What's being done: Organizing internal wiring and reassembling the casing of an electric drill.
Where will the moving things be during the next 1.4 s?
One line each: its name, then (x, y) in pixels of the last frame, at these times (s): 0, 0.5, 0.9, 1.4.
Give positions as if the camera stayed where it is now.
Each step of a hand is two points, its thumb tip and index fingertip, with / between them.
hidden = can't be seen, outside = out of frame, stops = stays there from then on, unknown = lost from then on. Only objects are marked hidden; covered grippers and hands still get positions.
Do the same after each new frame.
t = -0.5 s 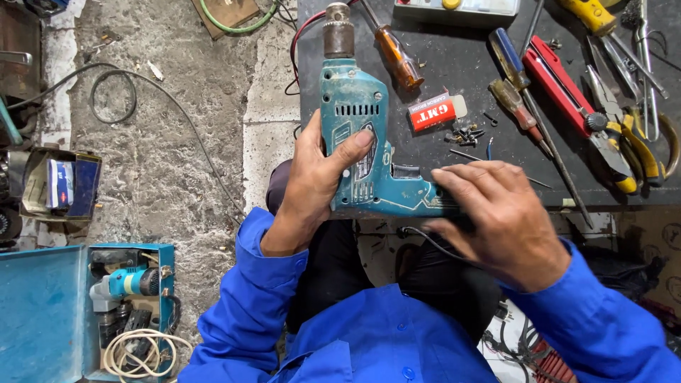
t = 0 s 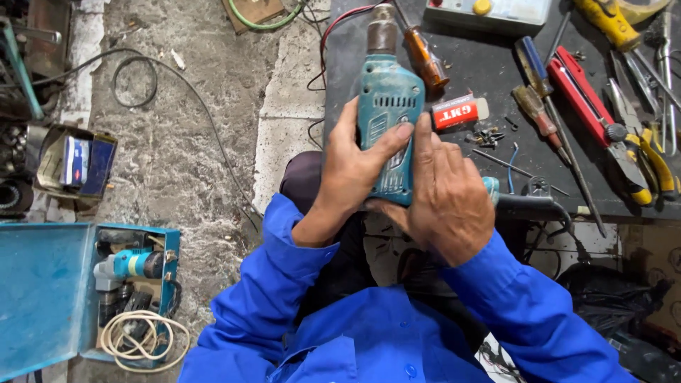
teal electric drill: (392, 136) (391, 139) (378, 148) (382, 153)
left hand: (406, 128)/(385, 99) (409, 132)/(372, 104) (259, 141)/(258, 137) (229, 216)/(228, 210)
right hand: (363, 205)/(426, 121) (365, 195)/(417, 122) (360, 199)/(406, 128) (371, 187)/(405, 129)

